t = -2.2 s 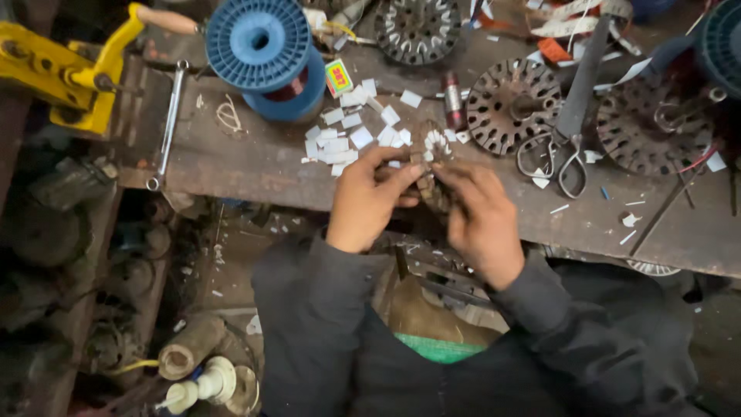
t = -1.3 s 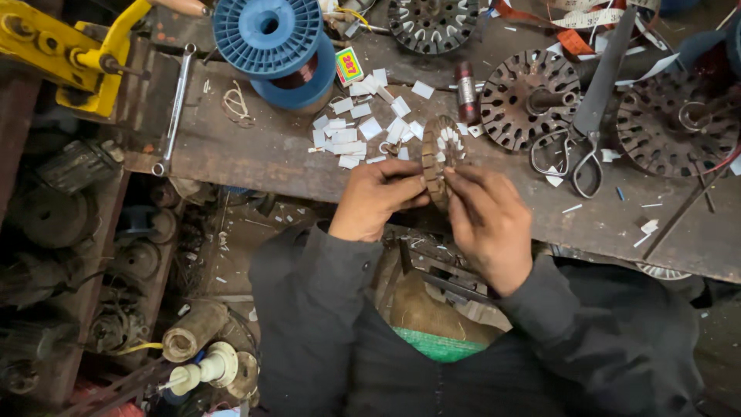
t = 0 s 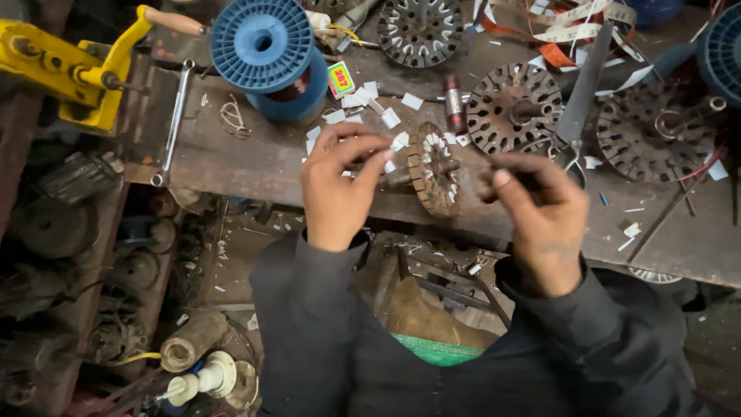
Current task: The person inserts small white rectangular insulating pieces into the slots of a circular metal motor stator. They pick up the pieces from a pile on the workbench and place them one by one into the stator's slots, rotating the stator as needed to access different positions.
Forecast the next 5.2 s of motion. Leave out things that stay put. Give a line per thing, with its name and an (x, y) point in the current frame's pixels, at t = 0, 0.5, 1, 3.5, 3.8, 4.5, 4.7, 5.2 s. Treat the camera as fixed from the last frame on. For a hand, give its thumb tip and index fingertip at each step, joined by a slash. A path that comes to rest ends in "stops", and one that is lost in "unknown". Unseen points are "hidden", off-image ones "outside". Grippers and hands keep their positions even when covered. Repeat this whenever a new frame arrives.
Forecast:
slotted metal stator with white inserts: (434, 169) (434, 169) (434, 169) hidden hidden (408, 169) (436, 164) (445, 162)
small white insulating piece: (388, 152) (468, 185) (454, 214) hidden hidden (425, 173) (435, 173) (446, 174)
left hand: (384, 158)/(382, 146) (453, 195)/(453, 176) (442, 212)/(452, 204) unknown
right hand: (500, 178)/(496, 159) (479, 198)/(486, 182) (462, 229)/(466, 210) (513, 247)/(524, 225) (505, 200)/(517, 174) (437, 183)/(441, 169) (445, 181)/(450, 166) (450, 185)/(451, 164)

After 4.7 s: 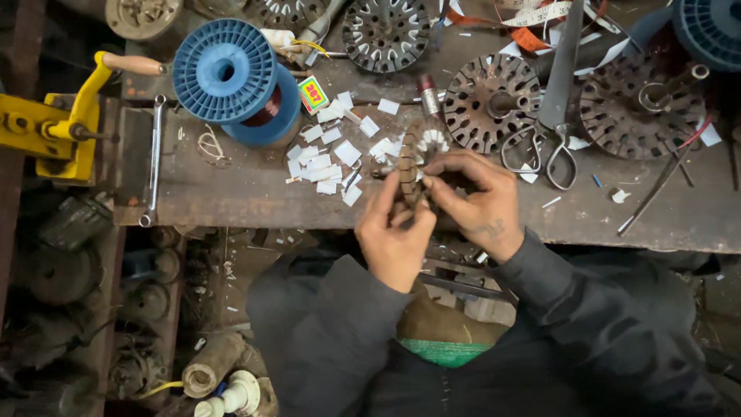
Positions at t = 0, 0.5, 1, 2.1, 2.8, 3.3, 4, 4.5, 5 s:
slotted metal stator with white inserts: (419, 166) (427, 164) (425, 168) (429, 163) stops
small white insulating piece: hidden hidden hidden hidden (437, 204) (462, 196) (443, 202) (436, 189) (438, 182)
left hand: (422, 202)/(396, 169) (432, 201)/(409, 166) (399, 185)/(408, 176) (386, 153)/(380, 136) (407, 201)/(418, 190) (450, 200)/(453, 186) (434, 205)/(435, 194) (428, 196)/(419, 185) (423, 193)/(420, 183)
right hand: (430, 182)/(434, 166) (436, 185)/(434, 164) (437, 191)/(430, 174) (476, 178)/(470, 162) (462, 202)/(445, 184) (474, 196)/(479, 171) (457, 207)/(457, 182) (453, 197)/(447, 177) (452, 187)/(447, 168)

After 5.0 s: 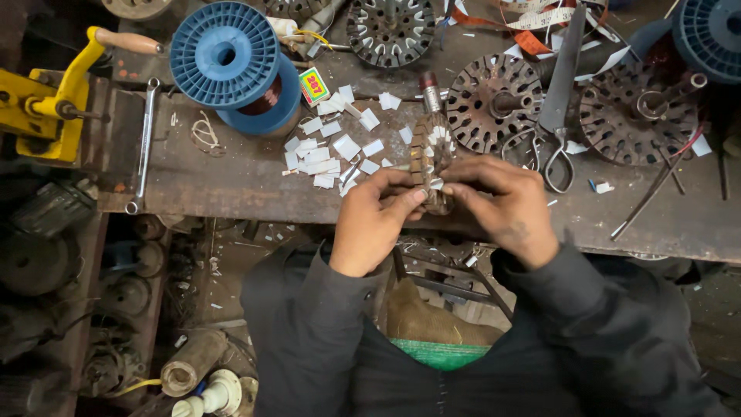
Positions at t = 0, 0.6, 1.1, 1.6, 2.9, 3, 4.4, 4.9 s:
small white insulating piece: hidden hidden hidden hidden (400, 151) (423, 165) (444, 184) (435, 184)
left hand: (420, 195)/(418, 185) (417, 186)/(421, 183) (389, 109)/(382, 85) (344, 131)/(347, 126) (395, 157)/(391, 144) (413, 169)/(410, 158) (406, 188)/(394, 176) (425, 201)/(425, 178)
right hand: (450, 190)/(446, 170) (464, 200)/(447, 176) (492, 179)/(479, 164) (489, 181)/(477, 165) (477, 190)/(467, 174) (462, 193)/(465, 168) (457, 189)/(459, 175) (468, 213)/(444, 188)

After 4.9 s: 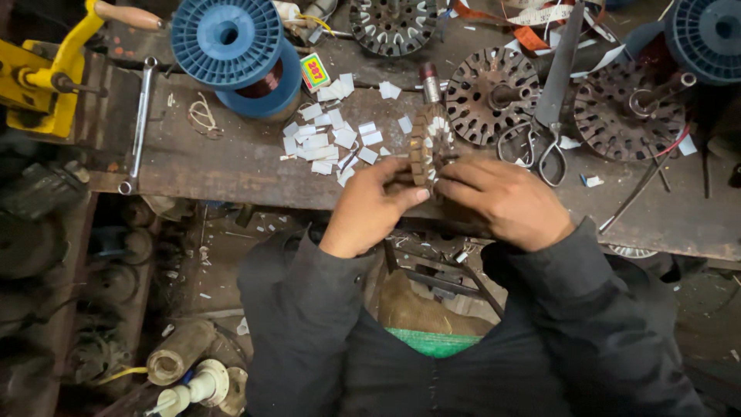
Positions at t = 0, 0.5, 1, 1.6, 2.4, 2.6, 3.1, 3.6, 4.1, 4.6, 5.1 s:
slotted metal stator with white inserts: (431, 152) (428, 150) (429, 150) (453, 152) (572, 228) (646, 257) (693, 222) (701, 235) (701, 235) (701, 235) (665, 191)
dark rusty slotted stator with shaft: (630, 110) (630, 110) (630, 110) (630, 110) (630, 110) (630, 110) (630, 110) (639, 119) (610, 137) (454, 182) (439, 179)
left hand: (423, 193)/(423, 170) (418, 188)/(420, 165) (416, 184)/(415, 183) (364, 142)/(359, 142) (551, 203)/(555, 194) (588, 235)/(580, 210) (559, 201)/(556, 191) (672, 110)/(674, 67) (584, 103)/(586, 84) (404, 161)/(412, 142) (396, 165)/(408, 155)
right hand: (465, 206)/(442, 180) (456, 186)/(446, 168) (461, 194)/(445, 171) (459, 165)/(470, 148) (623, 211)/(602, 200) (719, 219)/(685, 220) outside outside outside outside outside

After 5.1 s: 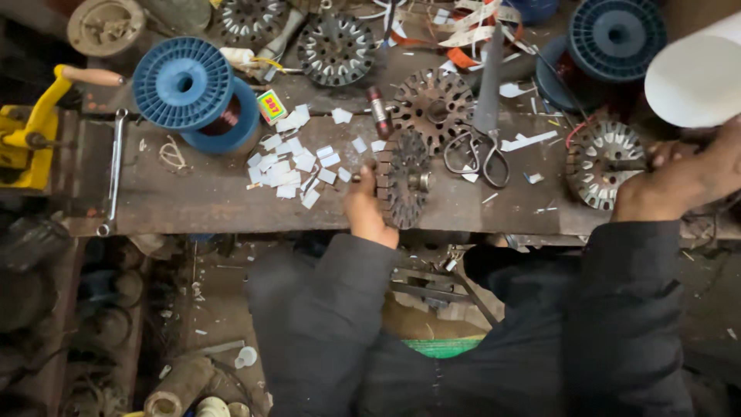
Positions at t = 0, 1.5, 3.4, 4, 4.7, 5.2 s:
slotted metal stator with white inserts: (608, 164) (560, 117) stops
dark rusty slotted stator with shaft: (404, 180) (405, 164) stops
left hand: (364, 171)/(376, 161) (332, 179)/(331, 167) unknown
right hand: outside/(702, 131) (487, 126)/(479, 137) (465, 206)/(464, 195) unknown

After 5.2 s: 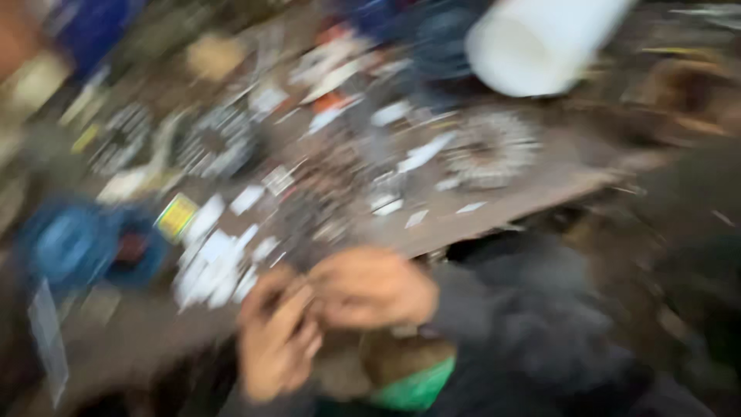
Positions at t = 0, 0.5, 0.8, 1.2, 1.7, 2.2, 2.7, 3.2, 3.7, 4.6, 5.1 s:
dark rusty slotted stator with shaft: (303, 232) (303, 232) (305, 250) (297, 251) (287, 257) (269, 263) (247, 277) (199, 303) stops
small white insulating piece: hidden (267, 280) (255, 290) (246, 284) (246, 287) (242, 288) hidden hidden hidden hidden hidden
left hand: (310, 288)/(305, 276) (237, 320)/(222, 311) (263, 306)/(250, 290) (267, 303)/(253, 287) (263, 301)/(260, 284) (258, 302)/(255, 285) (180, 310)/(175, 304) (185, 302)/(168, 293) (161, 288)/(155, 277) (156, 287)/(154, 277) (188, 248)/(186, 229)
right hand: (326, 306)/(317, 288) (283, 280)/(275, 271) (265, 286)/(255, 274) (257, 289)/(238, 267) (270, 290)/(247, 281) (279, 295)/(246, 285) (283, 279)/(257, 270) (282, 267)/(268, 260) (283, 252)/(268, 246) stops

